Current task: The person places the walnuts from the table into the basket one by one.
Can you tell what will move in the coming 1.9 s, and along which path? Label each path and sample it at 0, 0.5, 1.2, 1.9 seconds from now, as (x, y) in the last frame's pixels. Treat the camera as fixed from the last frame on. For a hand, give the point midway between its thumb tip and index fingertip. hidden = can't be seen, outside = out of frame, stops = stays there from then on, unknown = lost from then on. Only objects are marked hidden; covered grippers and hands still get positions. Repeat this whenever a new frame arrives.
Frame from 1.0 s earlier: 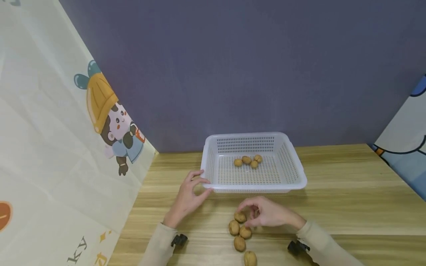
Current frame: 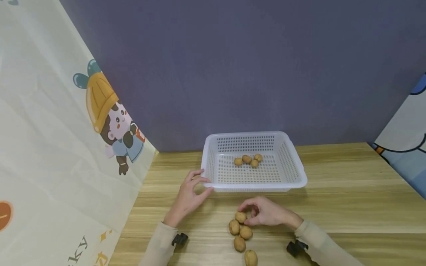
brown walnut: (241, 216) (240, 215) (237, 191) (235, 148)
right hand: (244, 221) (244, 219) (241, 193) (239, 149)

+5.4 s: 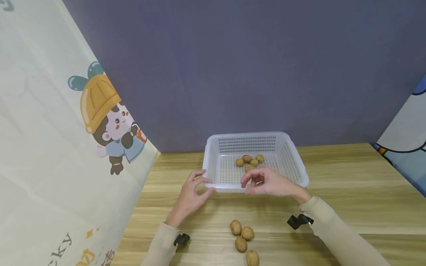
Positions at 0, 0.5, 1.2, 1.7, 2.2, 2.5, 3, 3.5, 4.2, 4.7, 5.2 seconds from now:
brown walnut: (248, 233) (248, 233) (248, 234) (248, 231) (246, 217) (245, 205) (241, 178) (240, 155) (244, 153) (245, 160) (243, 160)
right hand: (246, 191) (250, 228) (251, 237) (252, 234) (251, 221) (250, 209) (246, 180) (243, 155) (246, 153) (247, 161) (246, 160)

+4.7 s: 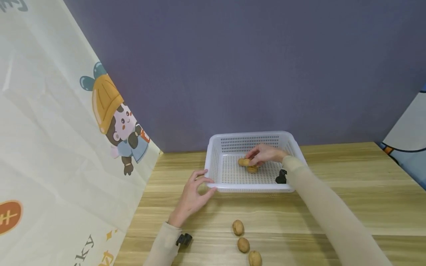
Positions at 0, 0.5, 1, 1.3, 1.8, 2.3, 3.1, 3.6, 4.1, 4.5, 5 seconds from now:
brown walnut: (247, 163) (245, 162) (243, 168) (241, 176) stops
right hand: (249, 163) (248, 162) (247, 164) (247, 160) (245, 152) (246, 176) (254, 232) (255, 251) (257, 260) stops

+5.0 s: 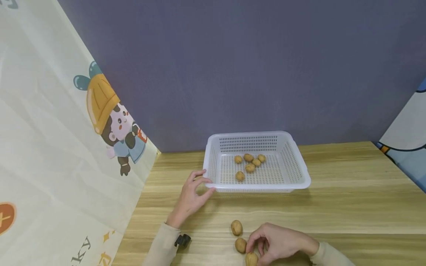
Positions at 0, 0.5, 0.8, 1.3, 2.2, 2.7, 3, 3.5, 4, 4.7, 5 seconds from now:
light brown walnut: (252, 259) (252, 249) (252, 231) (247, 178) (240, 145) (244, 155) (243, 158) (242, 161) stops
right hand: (256, 264) (257, 251) (257, 233) (252, 180) (243, 146) (247, 155) (247, 158) (246, 161) (246, 161) (242, 152) (240, 166)

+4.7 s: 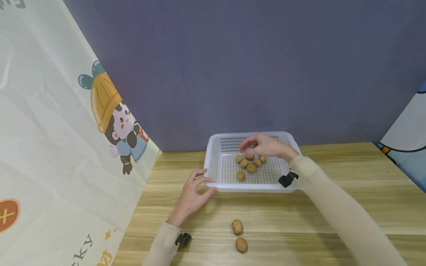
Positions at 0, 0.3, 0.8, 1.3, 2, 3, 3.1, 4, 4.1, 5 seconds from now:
brown walnut: (242, 245) (242, 245) (242, 245) (242, 245) (241, 245) (242, 251) (242, 251) (240, 226) (239, 217) (229, 157)
right hand: (243, 153) (241, 168) (241, 212) (244, 235) (243, 243) (243, 257) (243, 257) (243, 230) (241, 221) (231, 157)

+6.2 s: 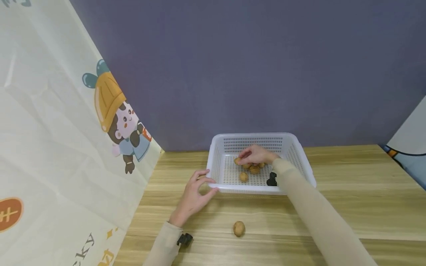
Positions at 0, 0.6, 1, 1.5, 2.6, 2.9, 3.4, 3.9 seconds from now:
right hand: (240, 161) (241, 166) (241, 166) (237, 155) (241, 233) (242, 237) stops

